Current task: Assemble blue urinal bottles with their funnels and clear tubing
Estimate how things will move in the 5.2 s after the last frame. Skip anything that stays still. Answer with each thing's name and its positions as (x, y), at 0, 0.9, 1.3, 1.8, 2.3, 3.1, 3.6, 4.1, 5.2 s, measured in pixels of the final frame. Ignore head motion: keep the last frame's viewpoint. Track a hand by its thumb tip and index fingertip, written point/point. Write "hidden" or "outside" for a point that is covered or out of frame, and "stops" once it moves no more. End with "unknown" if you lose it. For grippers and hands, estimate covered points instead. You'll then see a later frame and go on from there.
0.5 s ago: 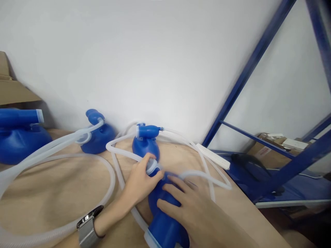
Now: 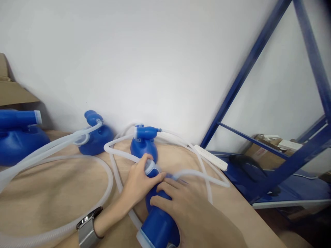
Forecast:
blue urinal bottle with clear tubing: (158, 200) (170, 207) (175, 209) (176, 210) (176, 210) (190, 165) (187, 169) stops
blue funnel with clear lid: (159, 220) (188, 207) (195, 184) (174, 184) (175, 180) (190, 152) stops
blue urinal bottle with funnel and tubing: (96, 138) (96, 138) (96, 138) (96, 138) (96, 138) (96, 138) (97, 139) (86, 165) (135, 207)
left hand: (162, 170)/(155, 163) (160, 170)/(154, 162) (160, 170)/(153, 163) (158, 171)/(153, 163) (159, 171)/(154, 165) (59, 146)/(62, 134) (71, 146)/(74, 138) outside/(33, 171) (76, 172)/(101, 169)
right hand: outside/(151, 209) (195, 243)/(179, 180) (198, 234)/(183, 165) (168, 207)/(169, 170) (170, 188)/(167, 165) (196, 162)/(206, 142) (107, 194)/(122, 154) (102, 181)/(115, 137) (133, 193)/(137, 159)

